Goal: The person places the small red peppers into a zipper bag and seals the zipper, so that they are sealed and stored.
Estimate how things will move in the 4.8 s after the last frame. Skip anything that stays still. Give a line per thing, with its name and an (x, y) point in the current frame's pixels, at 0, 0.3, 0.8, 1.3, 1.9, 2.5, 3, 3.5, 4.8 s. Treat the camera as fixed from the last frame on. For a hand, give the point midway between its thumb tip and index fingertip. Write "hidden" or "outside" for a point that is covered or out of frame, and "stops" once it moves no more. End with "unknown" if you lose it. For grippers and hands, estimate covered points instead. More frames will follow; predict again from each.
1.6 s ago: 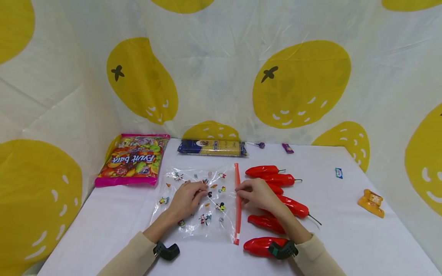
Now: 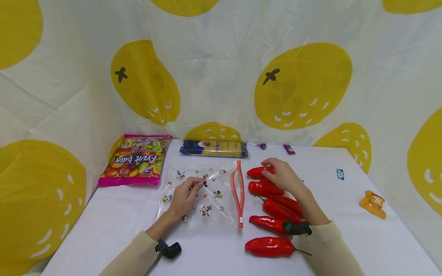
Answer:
small red pepper: (260, 172) (260, 172) (262, 172) (265, 167) (240, 185) (215, 202) (209, 206) stops
small red pepper: (265, 188) (265, 188) (265, 188) (265, 188) (265, 188) (265, 188) (265, 188) (265, 188) (253, 173)
right hand: (266, 170) (277, 168) (276, 171) (279, 169) (253, 185) (237, 200) (235, 202) (251, 186) (259, 168)

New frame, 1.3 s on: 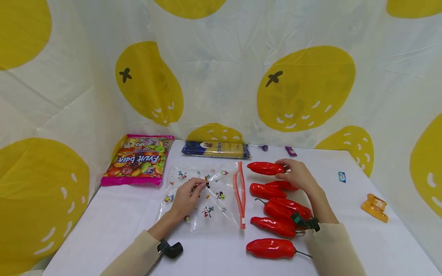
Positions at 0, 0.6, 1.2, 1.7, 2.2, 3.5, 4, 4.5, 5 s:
small red pepper: (267, 168) (242, 186) (217, 202) (211, 207) stops
small red pepper: (267, 191) (267, 191) (267, 191) (267, 191) (267, 191) (256, 173) (233, 187) (220, 196) (219, 197)
right hand: (280, 171) (255, 186) (238, 201) (237, 202) (253, 187) (261, 169) (246, 187) (236, 197) (247, 187)

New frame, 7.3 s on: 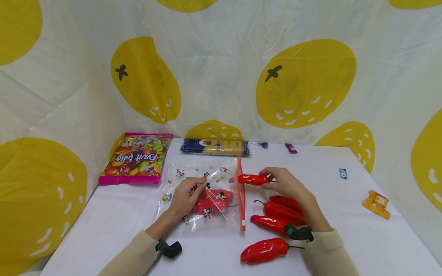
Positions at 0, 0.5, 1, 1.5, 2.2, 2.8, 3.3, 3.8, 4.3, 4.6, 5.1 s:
small red pepper: (249, 179) (225, 186) (220, 184) stops
small red pepper: (288, 203) (288, 203) (288, 203) (288, 203) (288, 203) (289, 200) (258, 186) (235, 178) (221, 176) (217, 174) (216, 172)
right hand: (265, 183) (242, 188) (241, 188) (257, 184) (303, 202) (305, 203) (275, 189) (249, 181) (244, 180) (240, 181) (245, 183)

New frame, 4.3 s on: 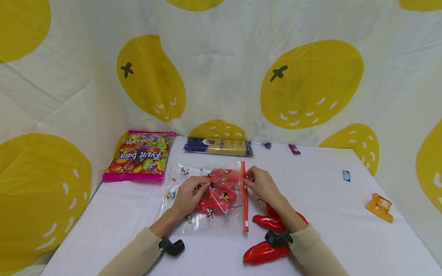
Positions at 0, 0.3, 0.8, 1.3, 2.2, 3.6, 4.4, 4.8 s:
small red pepper: (273, 210) (273, 210) (273, 210) (273, 210) (280, 200) (238, 188) (222, 187) (221, 188)
right hand: (248, 179) (243, 181) (248, 183) (268, 197) (276, 188) (255, 188) (242, 188) (251, 189)

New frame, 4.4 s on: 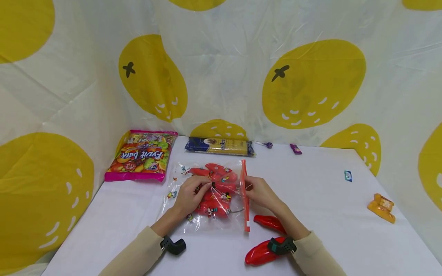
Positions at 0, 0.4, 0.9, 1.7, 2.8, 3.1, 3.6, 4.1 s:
small red pepper: (271, 223) (271, 223) (271, 223) (279, 224) (258, 189) (246, 187) (235, 184) (226, 181)
right hand: (243, 188) (253, 189) (275, 207) (289, 228) (269, 194) (257, 191) (249, 186) (247, 181)

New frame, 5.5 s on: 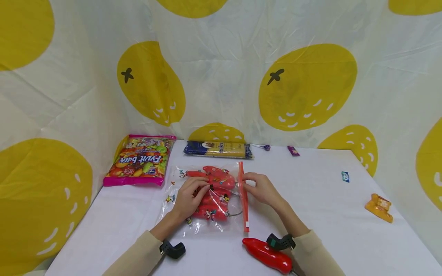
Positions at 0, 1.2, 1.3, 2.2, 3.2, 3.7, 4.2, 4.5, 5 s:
small red pepper: (268, 255) (268, 255) (268, 255) (267, 243) (274, 213) (268, 187) (252, 189) (248, 185) (241, 185)
right hand: (244, 183) (267, 221) (268, 229) (273, 243) (280, 211) (274, 188) (263, 186) (258, 182) (252, 183)

